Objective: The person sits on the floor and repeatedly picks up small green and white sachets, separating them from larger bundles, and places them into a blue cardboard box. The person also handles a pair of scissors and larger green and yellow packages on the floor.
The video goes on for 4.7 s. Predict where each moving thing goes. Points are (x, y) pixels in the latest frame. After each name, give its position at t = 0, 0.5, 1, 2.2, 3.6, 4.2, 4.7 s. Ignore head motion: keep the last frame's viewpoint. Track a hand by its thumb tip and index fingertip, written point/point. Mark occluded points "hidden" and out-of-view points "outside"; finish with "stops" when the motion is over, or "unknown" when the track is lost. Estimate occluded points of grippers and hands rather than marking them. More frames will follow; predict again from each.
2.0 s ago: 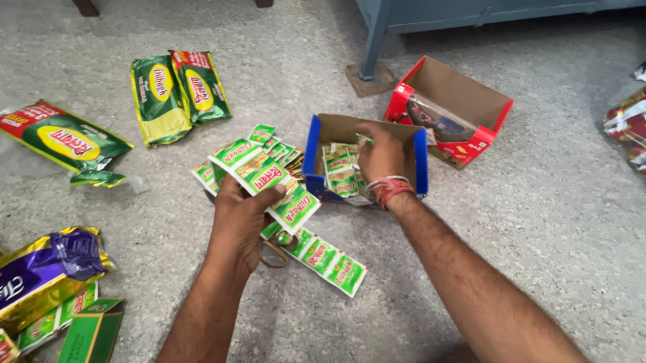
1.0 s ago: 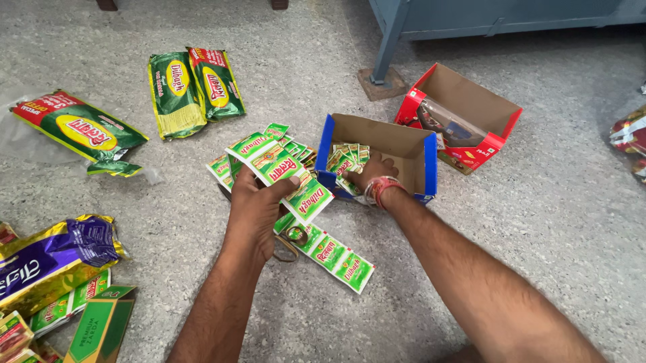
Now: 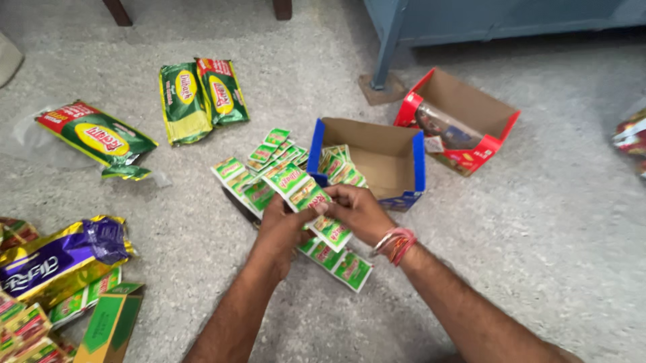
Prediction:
left hand: (319, 210)/(304, 192) (294, 173)/(308, 172) (304, 176)/(298, 161) (291, 174)/(294, 186) (304, 184)/(306, 167) (301, 179)/(300, 164) (304, 181)/(303, 162)
right hand: (319, 204)/(312, 197) (302, 211)/(297, 213) (302, 206)/(294, 205) (303, 210)/(296, 212) (303, 213)/(293, 207) (301, 212)/(293, 207) (303, 200)/(296, 212)

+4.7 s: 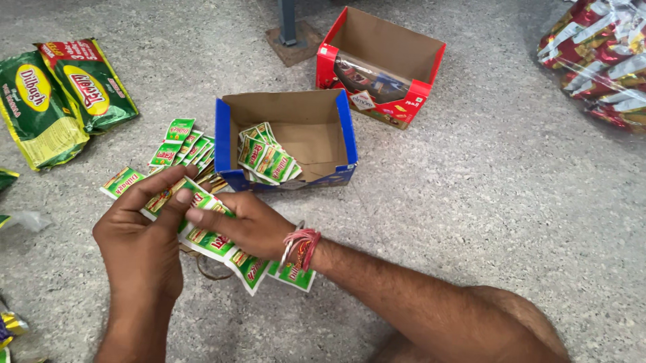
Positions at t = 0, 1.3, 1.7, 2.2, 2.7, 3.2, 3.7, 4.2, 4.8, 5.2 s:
bunch of green and white sachet strips: (202, 226) (202, 227) (195, 222) (193, 218) (184, 212) (173, 202) (154, 195) (193, 198) (195, 194) (206, 203)
short stack of green sachets: hidden hidden hidden hidden hidden (218, 237) (257, 182) (273, 142) (258, 148) (262, 150)
left hand: (189, 193)/(181, 168) (179, 192)/(169, 176) (176, 192)/(167, 179) (172, 188)/(164, 179) (170, 188)/(159, 173) (164, 191)/(155, 175) (159, 190)/(141, 166) (179, 189)/(178, 174) (184, 193)/(184, 174) (206, 193)/(205, 175)
right hand: (194, 216)/(196, 229) (195, 210)/(192, 219) (193, 210)/(199, 221) (187, 214)/(200, 217) (182, 230)/(191, 226) (183, 236)/(192, 223) (252, 158)/(246, 140) (272, 140)/(287, 103) (254, 166)/(237, 140) (210, 183)/(200, 172)

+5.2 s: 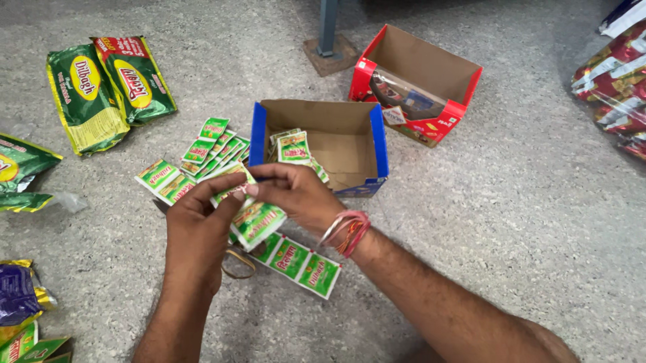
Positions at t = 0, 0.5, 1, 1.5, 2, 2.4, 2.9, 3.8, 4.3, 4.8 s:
bunch of green and white sachet strips: (242, 205) (239, 216) (241, 213) (237, 215) (236, 216) (238, 215) (236, 212) (227, 204) (218, 193) (179, 189)
left hand: (243, 195)/(243, 178) (218, 189)/(213, 160) (216, 178)/(222, 157) (214, 184)/(215, 163) (214, 185)/(215, 165) (213, 183)/(214, 164) (214, 186)/(215, 171) (207, 186)/(208, 169) (207, 186)/(205, 167) (166, 184)/(157, 165)
right hand: (250, 186)/(240, 174) (244, 215)/(239, 206) (240, 200)/(227, 200) (233, 208)/(227, 199) (234, 210)/(229, 203) (226, 220)/(222, 221) (227, 219)/(222, 222) (225, 220)/(224, 210) (222, 228)/(233, 223) (219, 245)/(224, 233)

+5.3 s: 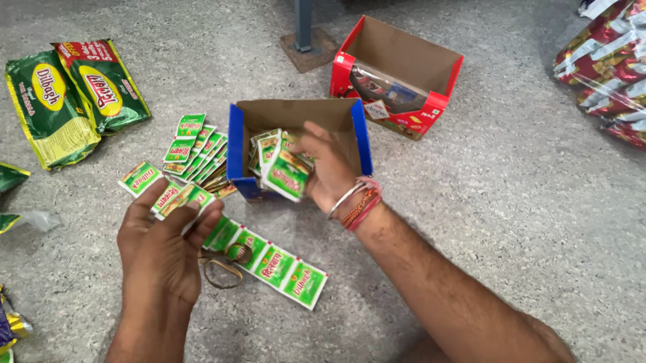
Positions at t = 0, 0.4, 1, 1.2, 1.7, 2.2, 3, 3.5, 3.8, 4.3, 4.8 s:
bunch of green and white sachet strips: (184, 204) (216, 203) (230, 208) (232, 209) (234, 205) (227, 199) (209, 226) (206, 226) stops
short stack of green sachets: (287, 167) (287, 155) (273, 159) (274, 162) (269, 160) (275, 157) stops
left hand: (191, 204)/(166, 182) (204, 195)/(213, 184) (228, 198)/(220, 180) (228, 198)/(223, 182) (227, 193)/(223, 179) (224, 208)/(179, 191) (192, 197)/(161, 167) (190, 198)/(164, 176) (188, 198)/(168, 185) (188, 196)/(162, 188) (188, 186)/(176, 176)
right hand: (299, 140)/(302, 123) (295, 154)/(306, 111) (283, 166)/(276, 126) (294, 164)/(287, 139) (269, 171)/(266, 154) (230, 193)/(222, 185) (209, 212)/(205, 219) (210, 210)/(202, 215) (212, 211)/(205, 220) (210, 213)/(207, 212) (211, 212)/(207, 222)

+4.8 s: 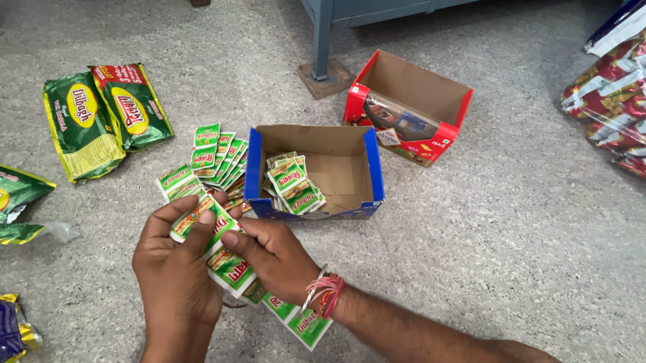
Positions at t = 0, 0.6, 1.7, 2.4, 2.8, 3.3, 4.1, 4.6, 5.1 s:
bunch of green and white sachet strips: (220, 247) (219, 248) (237, 257) (222, 249) (219, 254) (229, 255) (215, 244) (198, 228) (194, 225)
short stack of green sachets: hidden hidden hidden hidden hidden hidden (242, 274) (242, 272) (295, 200)
left hand: (207, 212)/(196, 201) (208, 216)/(190, 214) (214, 218)/(206, 209) (208, 212)/(194, 205) (205, 216)/(190, 211) (210, 214)/(194, 214) (200, 214)/(185, 211) (192, 213)/(173, 213) (196, 215)/(176, 206)
right hand: (228, 237)/(222, 246) (224, 241)/(223, 248) (222, 264)/(230, 270) (231, 238)/(234, 253) (226, 241)/(223, 247) (222, 254)/(226, 264) (211, 265)/(213, 256) (211, 264)/(214, 252) (303, 178)/(307, 151)

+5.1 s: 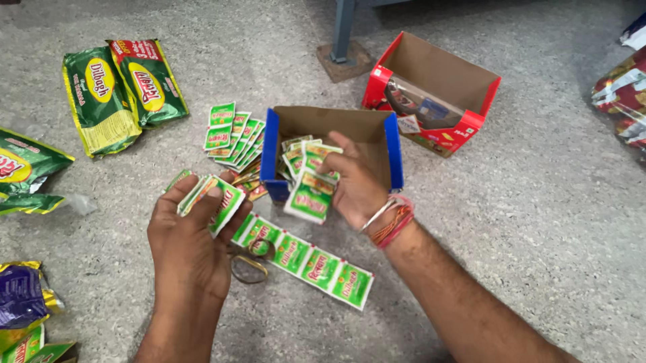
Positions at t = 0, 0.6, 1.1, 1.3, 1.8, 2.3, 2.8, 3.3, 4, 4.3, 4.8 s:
bunch of green and white sachet strips: (212, 204) (235, 212) (251, 212) (251, 221) (249, 222) (244, 235) stops
short stack of green sachets: (314, 183) (306, 161) (295, 166) stops
long green and white sachet strip: (273, 243) (273, 243) (273, 243) (277, 263) (290, 284) (299, 295) stops
left hand: (215, 193)/(194, 184) (245, 212)/(218, 195) (248, 213)/(222, 190) (255, 209)/(229, 185) (226, 197)/(221, 176) (228, 190)/(222, 174) (227, 195)/(217, 184) (229, 198)/(216, 190) (229, 200)/(216, 196) (230, 195)/(220, 191) (225, 199)/(213, 196)
right hand: (321, 161)/(325, 134) (317, 164)/(305, 138) (291, 173)/(286, 166) (258, 209)/(250, 212) (256, 225)/(246, 225) (242, 222)/(232, 223) (242, 222)/(238, 224) (242, 224)/(245, 228) stops

